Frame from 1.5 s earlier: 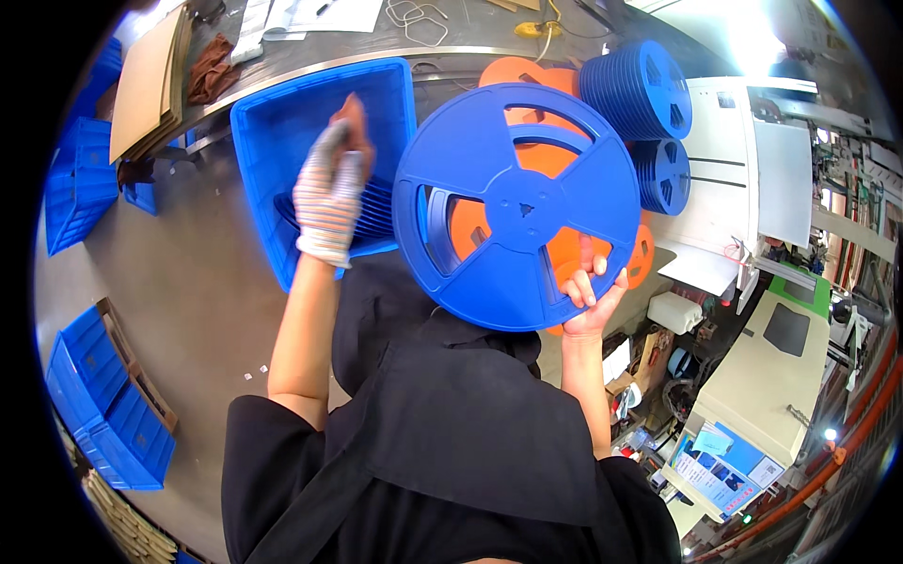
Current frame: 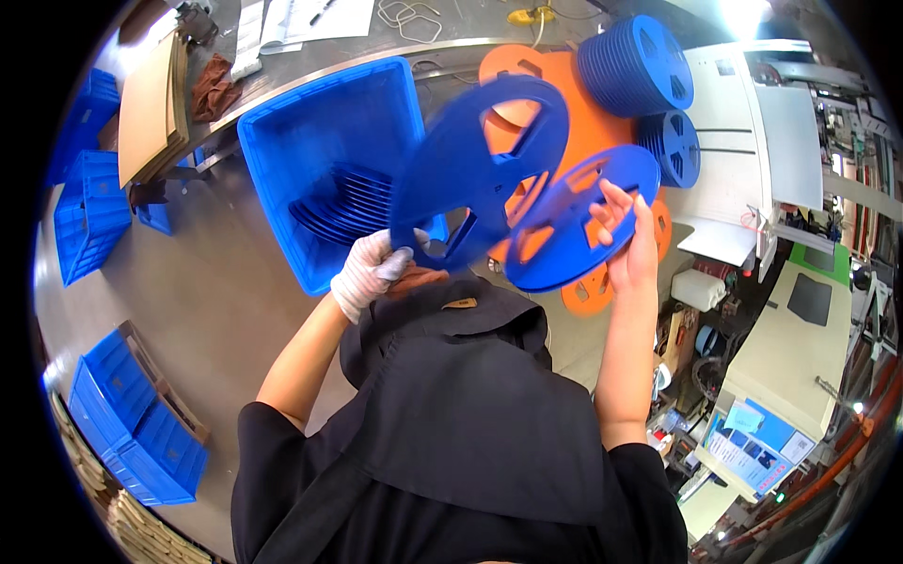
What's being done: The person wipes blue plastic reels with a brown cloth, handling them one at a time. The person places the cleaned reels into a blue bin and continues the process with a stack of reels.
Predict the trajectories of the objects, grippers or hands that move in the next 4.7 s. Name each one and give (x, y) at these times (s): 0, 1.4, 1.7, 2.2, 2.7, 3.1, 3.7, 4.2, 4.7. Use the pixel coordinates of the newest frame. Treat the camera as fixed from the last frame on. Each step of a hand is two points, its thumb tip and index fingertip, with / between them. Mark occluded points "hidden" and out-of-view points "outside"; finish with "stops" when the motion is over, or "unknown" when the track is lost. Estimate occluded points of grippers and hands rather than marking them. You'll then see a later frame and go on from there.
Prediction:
brown cloth: (418, 281) (390, 212) (367, 221) (524, 160) (437, 169) (503, 129) (471, 99) (466, 218) (430, 231)
blue plastic reel: (483, 172) (374, 173) (369, 168) (369, 168) hidden hidden hidden hidden hidden
blue plastic reel: (583, 219) (577, 208) (557, 178) (488, 187) (476, 206) (474, 212) (463, 214) (513, 203) (521, 153)
left hand: (409, 254)/(421, 240) (374, 202)/(372, 201) (346, 210)/(356, 203) (514, 201)/(533, 178) (477, 202)/(495, 172) (511, 205)/(539, 182) (507, 171)/(531, 143) (455, 269)/(482, 255) (438, 200)/(417, 163)
right hand: (642, 196)/(611, 187) (613, 233)/(600, 235) (633, 215)/(620, 212) (595, 221)/(584, 233) (587, 243)/(573, 265) (583, 252)/(564, 275) (579, 241)/(557, 272) (625, 245)/(600, 265) (635, 223)/(595, 222)

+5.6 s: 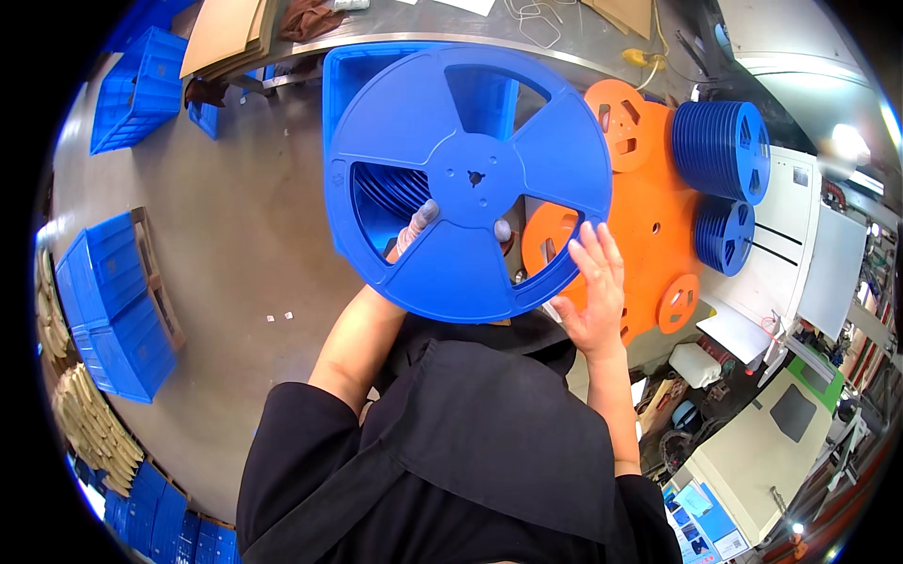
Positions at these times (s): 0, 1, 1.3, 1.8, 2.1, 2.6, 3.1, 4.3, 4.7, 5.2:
brown cloth: hidden hidden hidden (381, 257) (387, 225) (413, 201) (420, 193) (530, 88) (703, 341) outside
blue plastic reel: (473, 179) (497, 216) (460, 182) (468, 139) (446, 130) (484, 156) hidden hidden hidden hidden
row of blue plastic reels: (391, 190) (391, 190) (391, 190) (391, 190) (400, 140) (428, 147) (441, 147) (482, 174) stops
left hand: (434, 197)/(494, 190) (458, 232)/(510, 231) (425, 199)/(473, 196) (358, 225)/(366, 231) (384, 195)/(371, 202) (417, 179)/(393, 161) (429, 177)/(418, 152) (549, 197)/(546, 146) (652, 478)/(695, 437) outside
right hand: (553, 291)/(581, 239) (595, 206)/(625, 165) (512, 302)/(508, 246) (497, 177)/(495, 186) (462, 150)/(467, 151) (480, 166)/(481, 167) (480, 186)/(484, 194) (503, 246)/(509, 237) (525, 269)/(533, 262) (529, 258)/(541, 251)

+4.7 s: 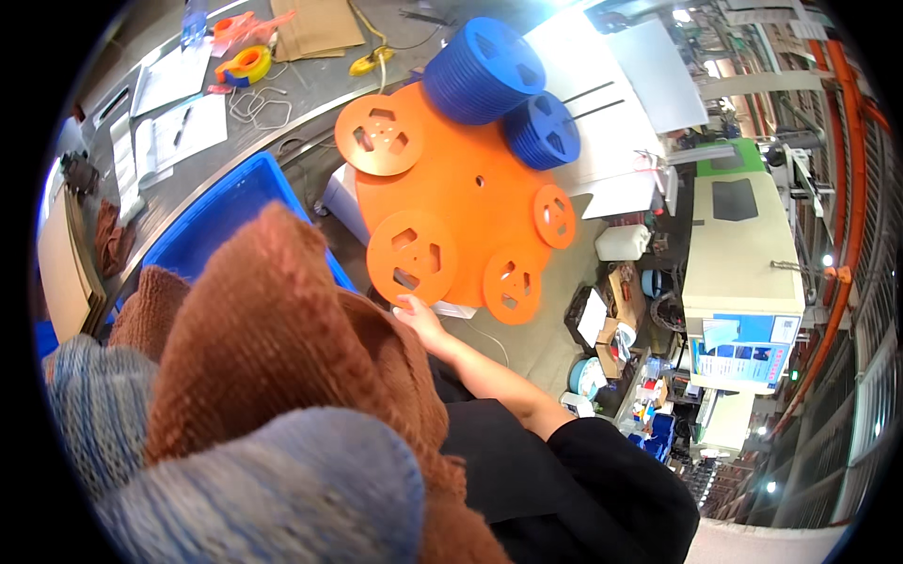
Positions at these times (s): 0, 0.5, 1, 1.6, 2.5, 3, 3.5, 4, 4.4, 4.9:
brown cloth: (289, 345) outside (436, 58) (418, 152) (396, 254) (388, 302) (331, 372) (326, 381) (322, 389) (318, 398)
stack of blue plastic reels: (494, 65) (494, 65) (494, 65) (494, 65) (485, 80) (475, 131) (422, 247) (405, 256) (407, 259) (412, 261)
blue plastic reel: (505, 55) (505, 55) (505, 55) (505, 55) (495, 68) (488, 124) (431, 243) (414, 254) stops
left hand: (389, 463)/(360, 416) outside (594, 376)/(594, 290) (411, 136)/(399, 118) (405, 245)/(394, 230) (385, 280)/(373, 264) (326, 364)/(318, 339) (316, 375)/(307, 351) (324, 379)/(315, 354) (328, 403)/(313, 383)
right hand: (395, 310)/(399, 298) (391, 299)/(397, 285) (416, 287)/(418, 278) (468, 101)/(479, 91) (438, 97)/(443, 94) (449, 171)/(445, 165) (405, 303)/(399, 295) (396, 327)/(391, 320) (397, 329)/(394, 319) (399, 324)/(389, 306)

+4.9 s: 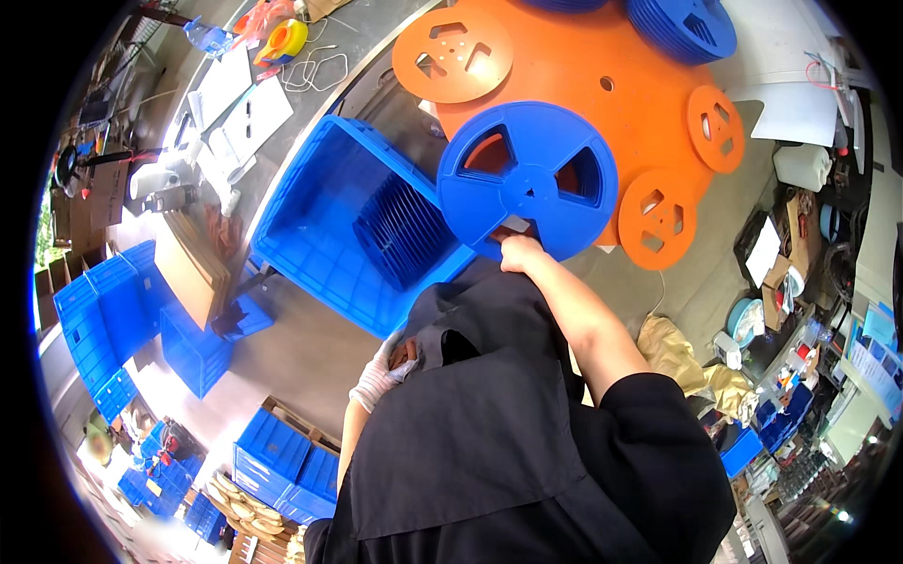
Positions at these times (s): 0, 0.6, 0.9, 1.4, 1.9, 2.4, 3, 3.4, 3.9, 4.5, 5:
brown cloth: (404, 354) (395, 351) (389, 353) (390, 348) (272, 332) (341, 355) (367, 402) (381, 398) (387, 333) (349, 335) (346, 374)
stack of blue plastic reels: (528, 189) (529, 180) (528, 184) (521, 145) (380, 257) (389, 269) (400, 245) (443, 252) (438, 258) (400, 250) (419, 265)
blue plastic reel: (529, 190) (530, 184) (528, 190) (525, 134) (319, 320) (318, 329) (278, 349) (307, 345) (325, 314) (302, 332) (302, 332)
blue plastic reel: hidden hidden hidden hidden hidden hidden (321, 337) (358, 328) (346, 337) (306, 343) (307, 383)
left hand: (410, 361)/(404, 337) (398, 356)/(389, 336) (393, 358)/(386, 338) (381, 345)/(379, 332) (307, 328)/(281, 310) (354, 359)/(326, 337) (346, 389)/(344, 374) (346, 391)/(352, 372) (361, 325)/(357, 323) (385, 335)/(379, 314) (388, 381)/(387, 370)
right hand: (508, 267)/(501, 244) (501, 264)/(504, 248) (495, 270)/(502, 254) (475, 218)/(481, 192) (473, 302)/(438, 294) (434, 308)/(429, 291) (377, 238)/(367, 238) (449, 245)/(431, 243) (449, 275)/(435, 264) (460, 294)/(450, 279) (504, 325)/(490, 312)

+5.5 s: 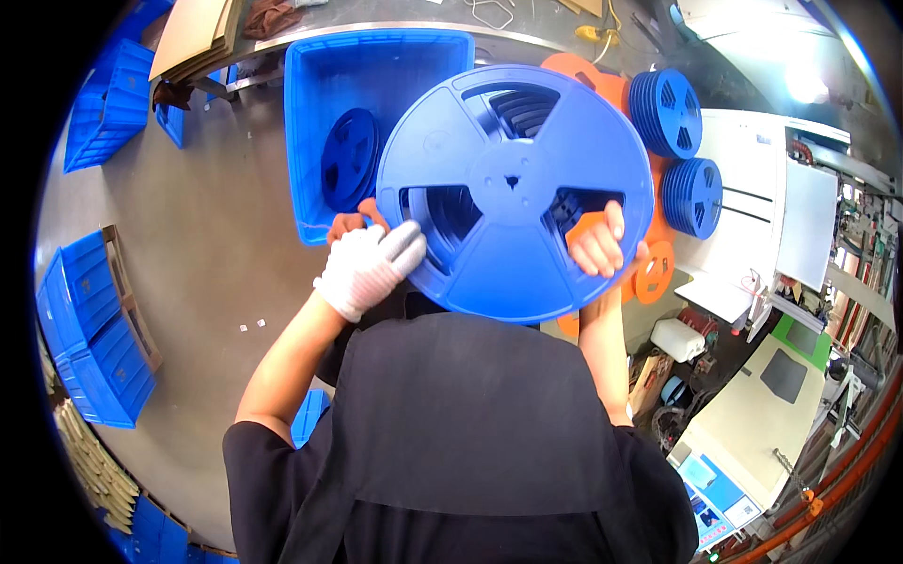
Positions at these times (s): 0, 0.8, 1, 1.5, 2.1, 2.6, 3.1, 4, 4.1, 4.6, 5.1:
brown cloth: (354, 223) (351, 284) (349, 278) (342, 217) (368, 188) (352, 212) (385, 264) hidden hidden hidden (361, 204)
stack of blue plastic reels: (514, 192) (541, 207) (536, 207) (539, 197) (548, 164) (538, 175) (572, 201) (538, 212) (532, 211) (549, 182) (540, 169)
blue plastic reel: (512, 183) (398, 159) (387, 158) (333, 160) (349, 139) (349, 139) (349, 139) (349, 139) (349, 139) hidden hidden
blue plastic reel: hidden (528, 200) (523, 199) (528, 182) (548, 161) (542, 175) (439, 134) (325, 162) (326, 161) (346, 147) (346, 147)
blue plastic reel: hidden hidden hidden hidden hidden hidden (562, 196) (528, 214) (521, 213) (538, 171) (542, 167)
left hand: (400, 260)/(416, 247) (326, 254)/(334, 240) (324, 245)/(328, 233) (336, 200)/(322, 184) (414, 222)/(437, 208) (405, 245)/(424, 231) (365, 227)/(373, 218) (332, 209)/(325, 199) (337, 207)/(327, 196) (382, 203)/(380, 168) (411, 240)/(431, 226)
right hand: (648, 247)/(623, 238) (589, 201)/(568, 193) (590, 204)/(570, 194) (602, 220)/(584, 212) (676, 257)/(650, 251) (671, 260)/(646, 255) (615, 190)/(590, 172) (574, 209)/(559, 203) (571, 209)/(554, 203) (634, 224)/(614, 213) (671, 267)/(643, 268)

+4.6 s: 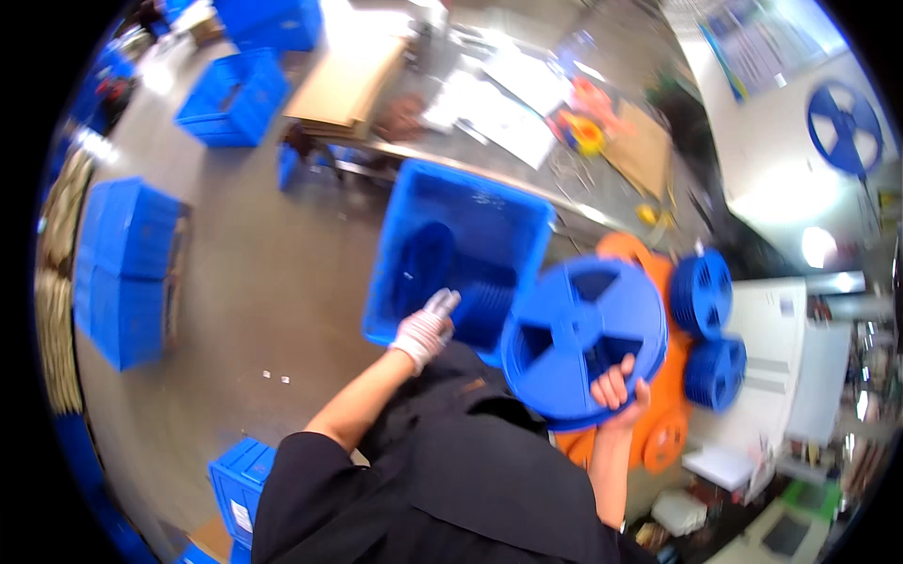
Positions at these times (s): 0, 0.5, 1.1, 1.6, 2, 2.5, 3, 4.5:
brown cloth: hidden (440, 321) (449, 327) (431, 377) (431, 375) (393, 327) (448, 301) (440, 377)
stack of blue plastic reels: (584, 341) (579, 330) (574, 337) (596, 383) (596, 379) (576, 370) (596, 321) (599, 378)
blue plastic reel: (577, 331) (581, 328) (570, 314) (508, 293) (512, 293) (397, 261) (449, 260) hidden
blue plastic reel: hidden hidden hidden (592, 373) (591, 370) (569, 361) (595, 318) (518, 309)
left hand: (447, 327)/(455, 298) (469, 362)/(487, 355) (463, 360)/(482, 347) (422, 340)/(431, 333) (424, 338)/(433, 332) (386, 306)/(383, 298) (459, 326)/(492, 317) (433, 346)/(441, 340)
right hand: (643, 381)/(629, 371) (665, 413)/(643, 413) (669, 369)/(638, 348) (627, 368)/(613, 358) (623, 376)/(610, 367) (613, 370)/(599, 367) (678, 394)/(653, 396) (636, 369)/(618, 363)

